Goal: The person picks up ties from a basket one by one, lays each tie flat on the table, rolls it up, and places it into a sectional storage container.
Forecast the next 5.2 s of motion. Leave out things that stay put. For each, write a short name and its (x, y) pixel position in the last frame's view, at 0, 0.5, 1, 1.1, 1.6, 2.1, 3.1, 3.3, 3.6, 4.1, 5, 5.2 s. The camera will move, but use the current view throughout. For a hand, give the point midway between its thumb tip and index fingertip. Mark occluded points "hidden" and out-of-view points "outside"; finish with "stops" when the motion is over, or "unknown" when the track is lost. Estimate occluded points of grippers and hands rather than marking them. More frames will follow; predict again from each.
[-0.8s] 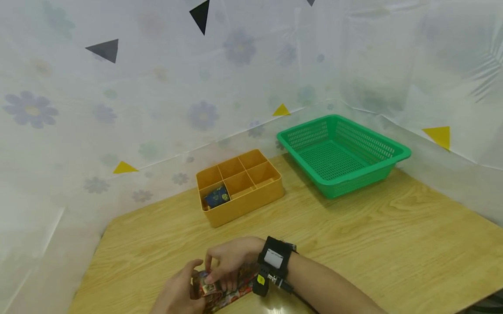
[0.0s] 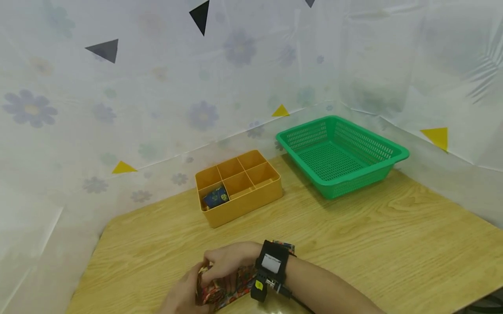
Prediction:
multicolored patterned tie: (228, 288) (224, 290) (224, 292) (223, 294) (224, 292) (217, 290) (218, 291) (218, 291) (220, 294) (222, 291) (213, 291) (216, 288)
right hand: (206, 279) (206, 276) (208, 277) (206, 278) (205, 286) (203, 284) (208, 281) (207, 282) (208, 284) (209, 288) (210, 278) (211, 277)

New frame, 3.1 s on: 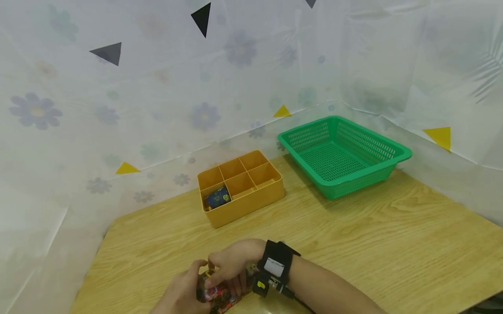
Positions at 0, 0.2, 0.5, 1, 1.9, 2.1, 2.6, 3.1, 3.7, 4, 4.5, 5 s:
multicolored patterned tie: (220, 291) (220, 291) (222, 294) (224, 291) (215, 291) (218, 288) (224, 289) (222, 286) (222, 287) (225, 287) (223, 284) (227, 280)
left hand: (212, 282) (213, 279) (213, 282) (213, 280) (209, 282) (211, 279) (213, 276) (215, 281) (213, 273) (215, 271) (217, 275) (223, 269)
right hand: (210, 281) (209, 281) (210, 284) (211, 288) (212, 278) (213, 277) (207, 286) (213, 275) (213, 275) (210, 278) (217, 275) (218, 272)

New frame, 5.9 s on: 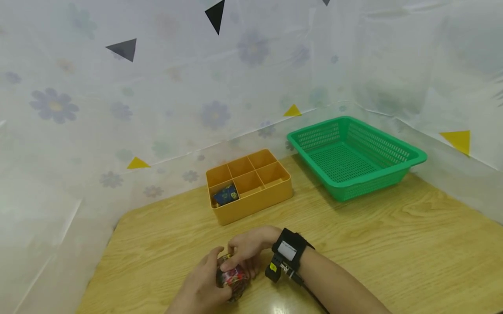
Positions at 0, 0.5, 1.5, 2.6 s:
multicolored patterned tie: (233, 277) (233, 276) (233, 218) (252, 179)
left hand: (229, 268) (223, 277) (238, 219) (252, 182)
right hand: (229, 265) (231, 263) (236, 211) (279, 172)

